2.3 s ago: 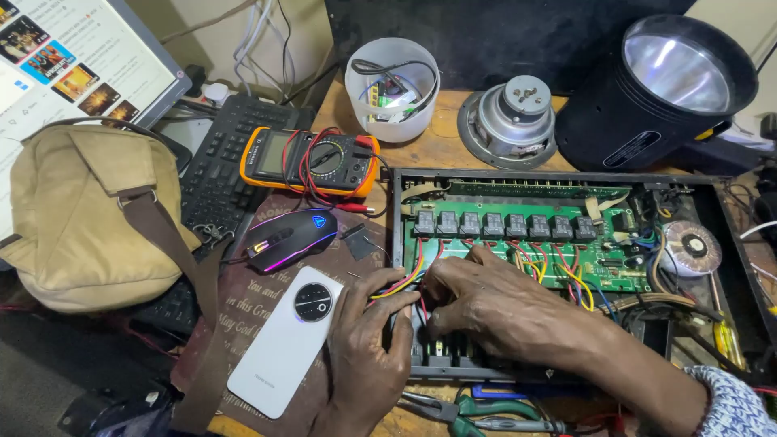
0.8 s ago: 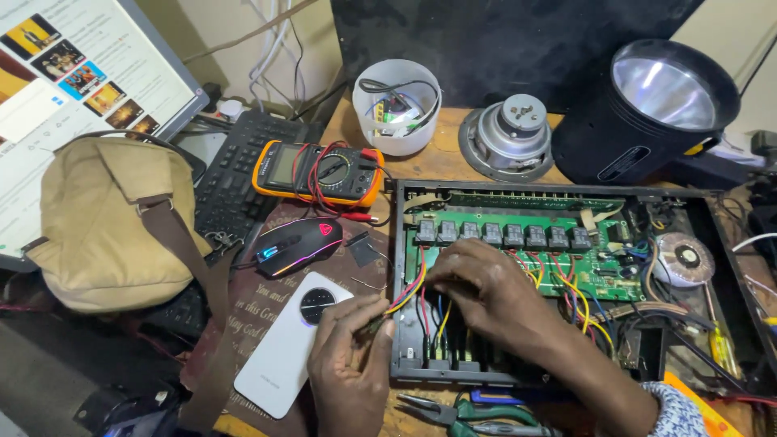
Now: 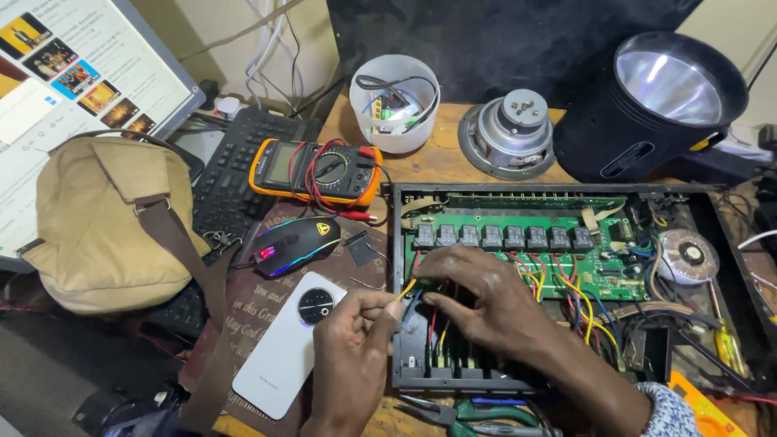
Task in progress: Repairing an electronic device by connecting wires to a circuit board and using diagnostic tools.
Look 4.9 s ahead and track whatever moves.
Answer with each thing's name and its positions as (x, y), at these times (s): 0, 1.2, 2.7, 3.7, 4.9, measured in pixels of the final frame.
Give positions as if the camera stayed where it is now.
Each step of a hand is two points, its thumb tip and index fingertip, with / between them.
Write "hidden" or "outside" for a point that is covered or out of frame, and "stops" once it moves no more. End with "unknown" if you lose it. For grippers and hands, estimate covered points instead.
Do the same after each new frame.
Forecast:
red, yellow and blue wire bundle: (407, 290) (391, 306) (396, 305) (406, 296) (403, 312)
left hand: (398, 305)/(401, 308) (397, 313)/(404, 300) (398, 313)/(402, 302) (397, 306)/(398, 301) (396, 329)/(398, 318)
right hand: (421, 302)/(413, 275) (415, 340)/(429, 339) (436, 340)/(447, 339) (454, 339)/(450, 346) (423, 307)/(416, 301)

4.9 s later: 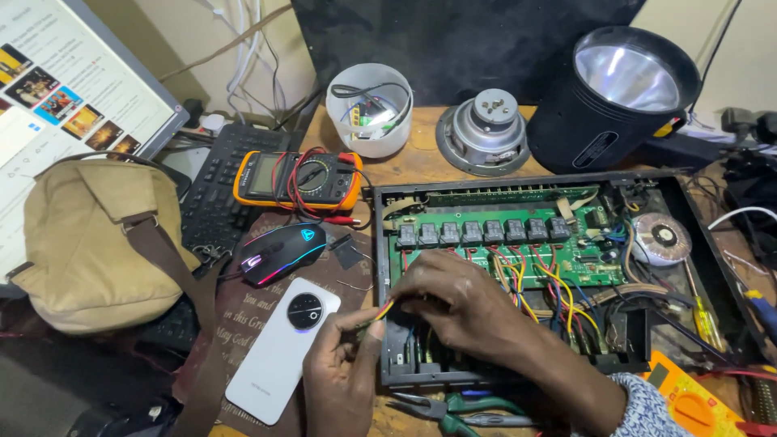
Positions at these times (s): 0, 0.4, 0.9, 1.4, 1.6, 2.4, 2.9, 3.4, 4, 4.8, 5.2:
red, yellow and blue wire bundle: (385, 310) (388, 304) (391, 323) (401, 326) (400, 325) (414, 327) (416, 307) (397, 315) (393, 322) hidden hidden
left hand: (379, 327)/(381, 316) (376, 329)/(384, 311) (380, 329)/(390, 320) (390, 332)/(387, 292) (391, 339)/(382, 346) (427, 328)/(397, 354) (418, 309)/(405, 314) (465, 349)/(453, 347) (466, 350)/(459, 346) (459, 349)/(463, 362) (453, 364)/(467, 369)
right hand: (403, 303)/(395, 298) (424, 306)/(398, 292) (393, 324)/(391, 313) (399, 318)/(392, 319) (394, 321)/(394, 322) (403, 309)/(409, 311) (397, 291)/(407, 291) (396, 297)/(407, 299) (380, 320)/(395, 317) (376, 328)/(393, 325) (381, 324)/(404, 325)

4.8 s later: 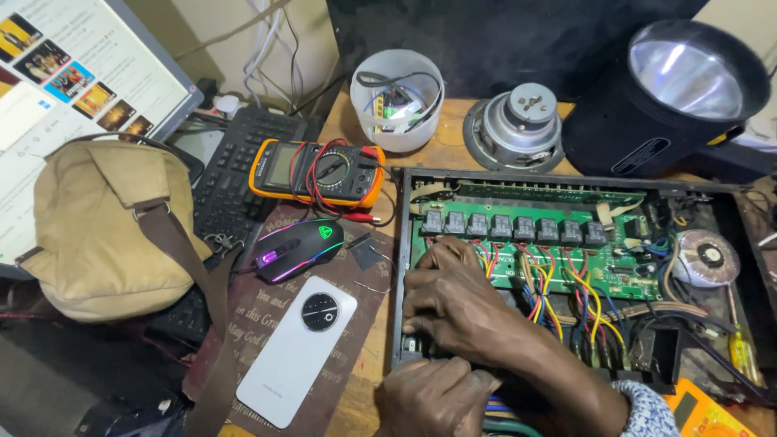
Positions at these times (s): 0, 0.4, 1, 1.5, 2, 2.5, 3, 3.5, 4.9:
left hand: (488, 367)/(490, 380) (481, 382)/(495, 388) (416, 377)/(394, 357) (412, 373)/(394, 351) (410, 374)/(403, 343) (412, 371)/(388, 326) (412, 372)/(390, 326) (413, 374)/(390, 330) (507, 287)/(538, 268)
right hand: (397, 335)/(414, 332) (402, 331)/(426, 333) (402, 330)/(417, 329) (472, 320)/(408, 317) (449, 338)/(406, 335) (449, 326)/(423, 329) (450, 336)/(434, 335) (449, 335)/(421, 341) (583, 373)/(569, 357)

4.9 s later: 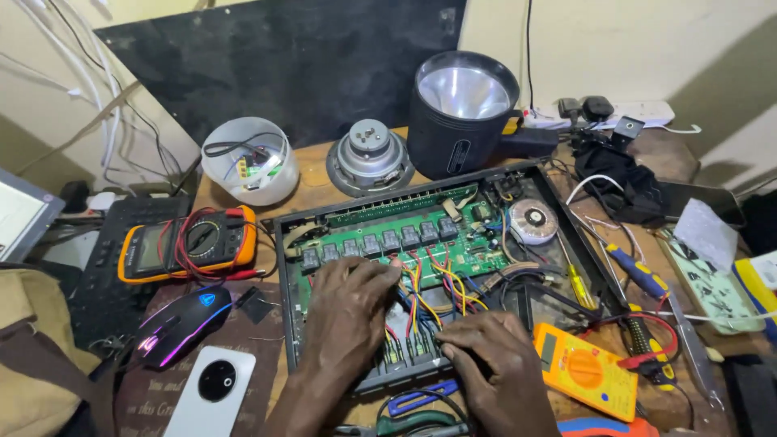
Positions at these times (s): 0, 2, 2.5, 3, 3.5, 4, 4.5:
left hand: (381, 293)/(400, 268) (397, 297)/(398, 288) (394, 299)/(394, 291) (390, 296)/(393, 287) (397, 302)/(391, 291) (401, 303)/(394, 303) (401, 303)/(393, 305)

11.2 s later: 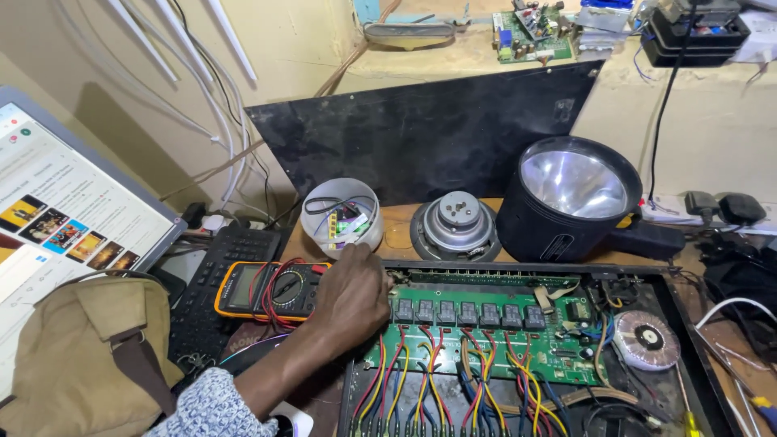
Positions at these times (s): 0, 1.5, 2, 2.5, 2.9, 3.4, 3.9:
beige ribbon cable: (391, 280) (387, 280) (388, 277) (388, 277) (387, 279) (385, 283) (379, 291)
left hand: (384, 284)/(371, 284) (378, 283)/(372, 289) (379, 289)/(382, 276) (380, 291)/(383, 279) (366, 294)/(380, 280) stops

